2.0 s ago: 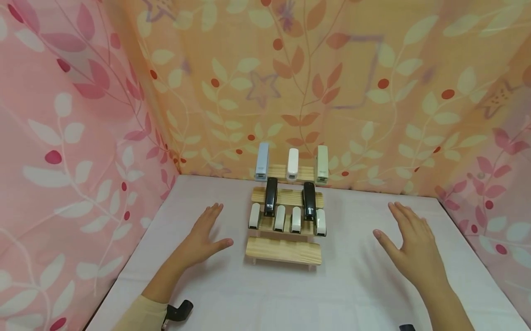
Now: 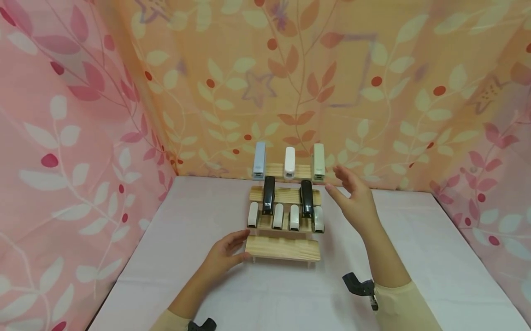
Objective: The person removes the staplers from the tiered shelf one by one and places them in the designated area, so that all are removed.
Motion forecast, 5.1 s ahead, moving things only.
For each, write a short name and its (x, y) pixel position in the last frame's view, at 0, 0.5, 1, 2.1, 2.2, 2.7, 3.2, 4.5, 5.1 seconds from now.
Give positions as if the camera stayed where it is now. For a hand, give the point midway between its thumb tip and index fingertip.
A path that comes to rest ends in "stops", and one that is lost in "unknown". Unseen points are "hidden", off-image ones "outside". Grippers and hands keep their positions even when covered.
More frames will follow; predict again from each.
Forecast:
pale green stapler: (319, 161) (319, 161) (320, 160) (317, 161) (317, 161) (334, 166) (354, 183) (343, 209) (342, 212)
right hand: (331, 175) (323, 170) (317, 167) (321, 168) (323, 168) (341, 172) (360, 191) (350, 217) (347, 219)

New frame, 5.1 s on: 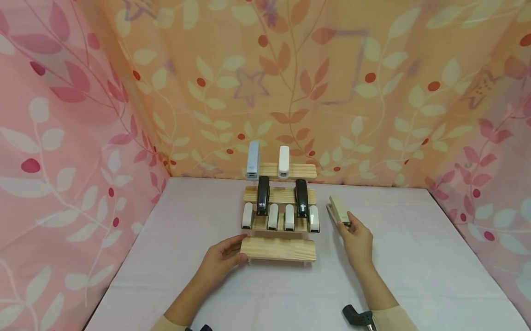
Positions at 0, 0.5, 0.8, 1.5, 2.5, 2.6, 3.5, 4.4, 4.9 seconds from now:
right hand: (343, 218) (337, 222) (335, 223) (335, 222) (341, 200) (338, 196) (295, 166) (279, 162) (277, 165)

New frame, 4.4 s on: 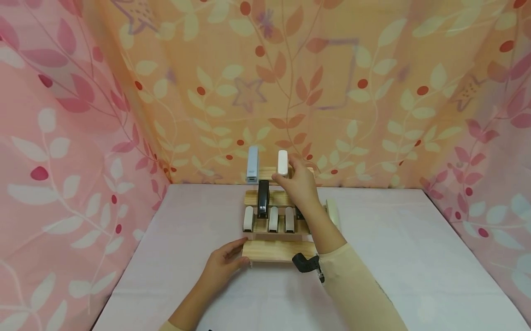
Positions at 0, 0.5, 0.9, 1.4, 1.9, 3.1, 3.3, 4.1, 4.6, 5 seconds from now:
white stapler: (283, 164) (283, 163) (283, 163) (283, 163) (290, 161) (347, 180) (352, 184) (360, 193) (357, 203) (356, 207)
right hand: (278, 165) (277, 169) (281, 167) (283, 165) (293, 163) (352, 188) (358, 191) (364, 201) (362, 209) (360, 213)

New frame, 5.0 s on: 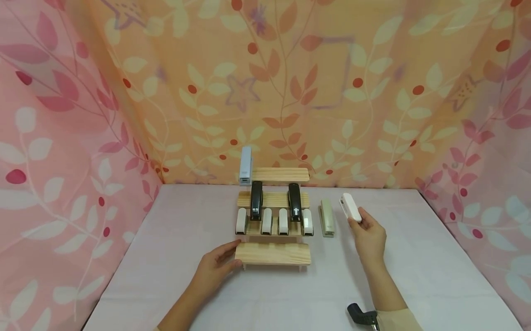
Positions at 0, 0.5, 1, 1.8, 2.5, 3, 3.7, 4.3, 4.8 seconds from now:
white stapler: (351, 208) (346, 214) (345, 216) (344, 218) stops
right hand: (354, 214) (351, 219) (349, 221) (347, 223) (356, 213) (342, 206) (294, 185) (256, 164) (246, 162)

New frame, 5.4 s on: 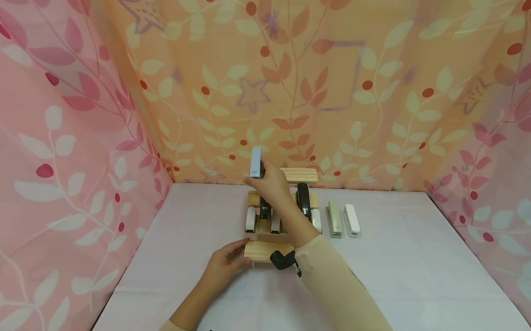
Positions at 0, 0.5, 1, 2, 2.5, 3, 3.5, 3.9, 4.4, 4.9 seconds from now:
light blue stapler: (256, 163) (256, 162) (257, 161) (266, 160) (291, 162) (332, 170) (364, 185) (375, 188) (378, 195) (377, 208)
right hand: (250, 166) (252, 166) (255, 164) (272, 162) (298, 167) (342, 178) (374, 194) (384, 197) (388, 204) (385, 214)

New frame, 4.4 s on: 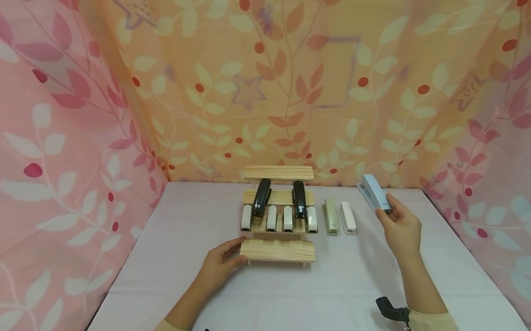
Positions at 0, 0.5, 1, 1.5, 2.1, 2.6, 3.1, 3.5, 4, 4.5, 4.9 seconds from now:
light blue stapler: (373, 193) (373, 205) (371, 212) (369, 215) stops
right hand: (384, 201) (381, 211) (380, 217) (376, 221) (373, 223) (383, 211) (347, 189) (300, 184) (265, 190) (261, 193) (259, 193)

